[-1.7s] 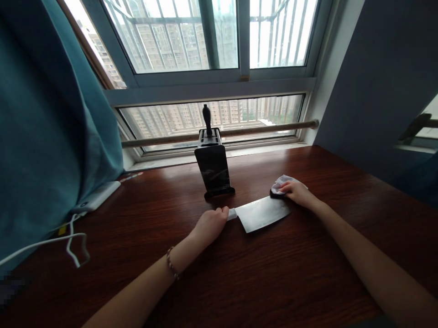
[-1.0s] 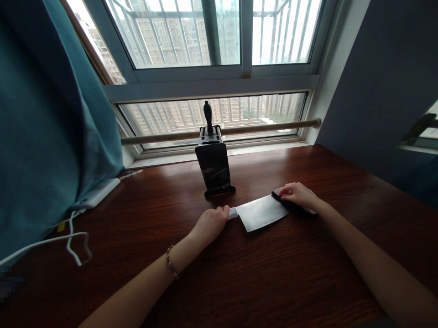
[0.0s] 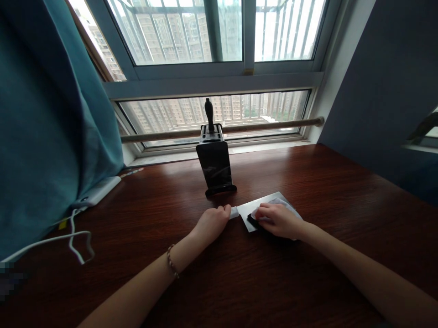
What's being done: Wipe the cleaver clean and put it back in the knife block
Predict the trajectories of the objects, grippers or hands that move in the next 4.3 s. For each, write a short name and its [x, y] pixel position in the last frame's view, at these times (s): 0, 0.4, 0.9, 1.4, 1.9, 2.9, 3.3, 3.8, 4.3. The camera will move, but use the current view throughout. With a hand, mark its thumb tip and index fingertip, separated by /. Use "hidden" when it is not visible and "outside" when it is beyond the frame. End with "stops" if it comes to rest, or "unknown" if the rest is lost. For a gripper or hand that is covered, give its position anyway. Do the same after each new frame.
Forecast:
steel cleaver with white handle: [247, 212] [255, 214] stops
white and black cloth: [278, 219] [310, 219] [291, 210] [299, 207] [300, 208] [300, 210] [293, 216] [301, 215] [305, 215]
right hand: [263, 222]/[259, 222] [292, 203]/[287, 202] [275, 198]/[271, 195] [281, 192]/[277, 192] [282, 193]/[280, 196] [281, 195]/[279, 197] [275, 205]/[274, 207] [281, 196]/[280, 196] [286, 193]/[285, 192]

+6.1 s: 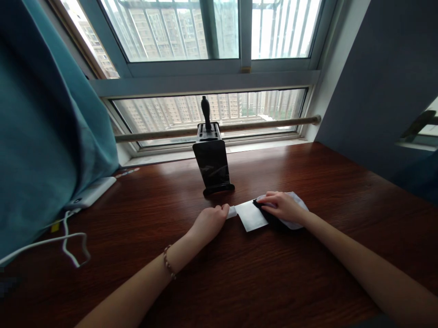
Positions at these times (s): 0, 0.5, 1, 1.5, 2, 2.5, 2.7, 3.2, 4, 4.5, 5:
steel cleaver with white handle: [250, 215] [253, 214] [249, 216] [254, 213] [253, 214] [254, 214] [254, 214] [255, 213] [247, 215] [284, 205] [247, 216]
white and black cloth: [285, 216] [290, 214] [285, 216] [289, 200] [299, 202] [288, 181] [291, 189] [312, 172] [278, 202] [256, 207] [271, 199]
right hand: [263, 207]/[258, 204] [268, 198]/[263, 196] [262, 210]/[254, 207] [278, 185]/[272, 181] [275, 197]/[268, 194] [301, 167]/[294, 162] [300, 169]/[294, 164] [320, 158]/[316, 152] [257, 210]/[260, 210] [250, 227]/[238, 222] [258, 211]/[249, 204]

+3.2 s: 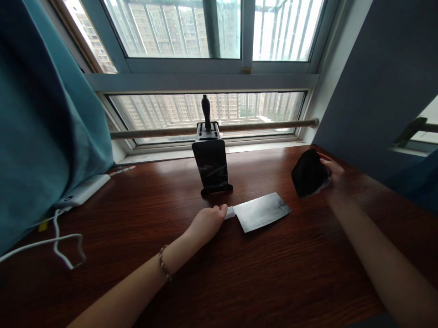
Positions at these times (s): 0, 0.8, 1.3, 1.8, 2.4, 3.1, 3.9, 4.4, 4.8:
steel cleaver with white handle: [253, 214] [245, 216] [282, 207] [245, 217] [251, 215] stops
white and black cloth: [310, 174] [276, 203] [255, 208] [269, 201] [293, 198] [304, 198] [310, 198] stops
right hand: [318, 161]/[315, 155] [255, 211]/[258, 211] [249, 229]/[237, 224] [256, 212]/[247, 205] [271, 200]/[270, 202] [282, 191]/[283, 191] [278, 190]/[278, 191] stops

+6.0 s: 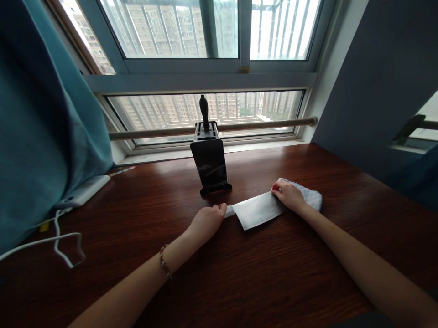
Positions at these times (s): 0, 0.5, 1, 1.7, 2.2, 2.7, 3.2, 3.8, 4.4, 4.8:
steel cleaver with white handle: [251, 212] [251, 212] [251, 212] [247, 214] [246, 214] [251, 212] [251, 213] [249, 212] [252, 213] [253, 202]
white and black cloth: [305, 196] [307, 195] [309, 196] [280, 200] [280, 200] [309, 196] [311, 195] [307, 201] stops
left hand: [217, 213]/[220, 213] [217, 213]/[221, 212] [217, 213]/[221, 212] [217, 213]/[220, 212] [217, 213]/[220, 214] [217, 213]/[220, 213] [217, 213]/[219, 213] [221, 219]/[215, 218] [227, 209]/[224, 220] [230, 207]/[222, 216]
right hand: [273, 191]/[275, 191] [275, 189]/[277, 190] [277, 188]/[278, 189] [255, 206]/[255, 207] [253, 203]/[253, 204] [277, 187]/[278, 188] [278, 188]/[278, 188] [280, 189]/[280, 188] [281, 189]/[281, 189] [283, 185]/[282, 186]

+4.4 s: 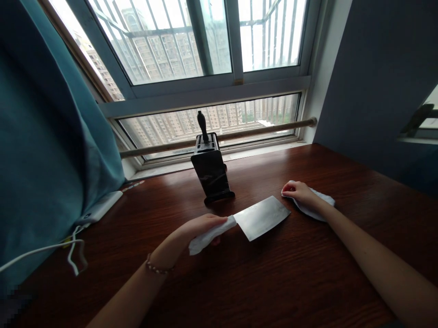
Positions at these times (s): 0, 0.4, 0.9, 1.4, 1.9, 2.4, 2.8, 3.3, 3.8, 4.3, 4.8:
steel cleaver with white handle: [253, 220] [252, 210] [143, 90] [140, 73] [152, 99] [170, 94] [171, 99] [172, 98] [172, 101] [175, 104] [183, 99]
left hand: [229, 217]/[227, 229] [229, 216]/[223, 225] [136, 155]/[141, 164] [109, 108]/[86, 91] [111, 76]/[119, 82] [136, 66]/[140, 76] [139, 71]/[143, 80] [140, 66]/[142, 75] [138, 68]/[141, 76] [152, 55]/[156, 65] [172, 60]/[168, 63]

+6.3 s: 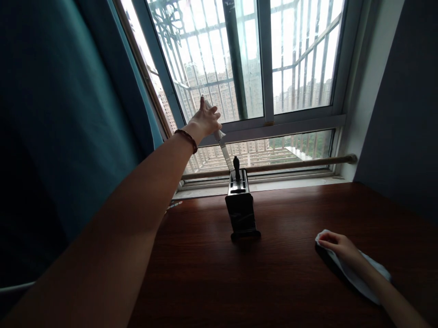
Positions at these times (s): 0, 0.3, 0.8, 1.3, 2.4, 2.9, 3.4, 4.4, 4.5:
steel cleaver with white handle: [224, 151] [224, 152] [225, 156] [227, 159] [232, 172] stops
white and black cloth: [354, 268] [354, 269] [354, 268] [354, 268] [354, 268] [354, 268] [354, 269] [295, 273] [296, 273]
left hand: [222, 133]/[220, 127] [220, 132]/[216, 128] [221, 137]/[218, 135] [222, 144]/[223, 143] [229, 165]/[232, 166] [225, 164]/[234, 162] [233, 180]/[235, 169] [271, 292]/[271, 268] [272, 295]/[274, 276]
right hand: [319, 242]/[319, 242] [319, 241]/[319, 242] [319, 241]/[319, 243] [319, 242]/[320, 243] [319, 242]/[318, 242] [319, 242]/[319, 243] [319, 243]/[319, 242] [309, 238]/[309, 243] [311, 236]/[308, 244]

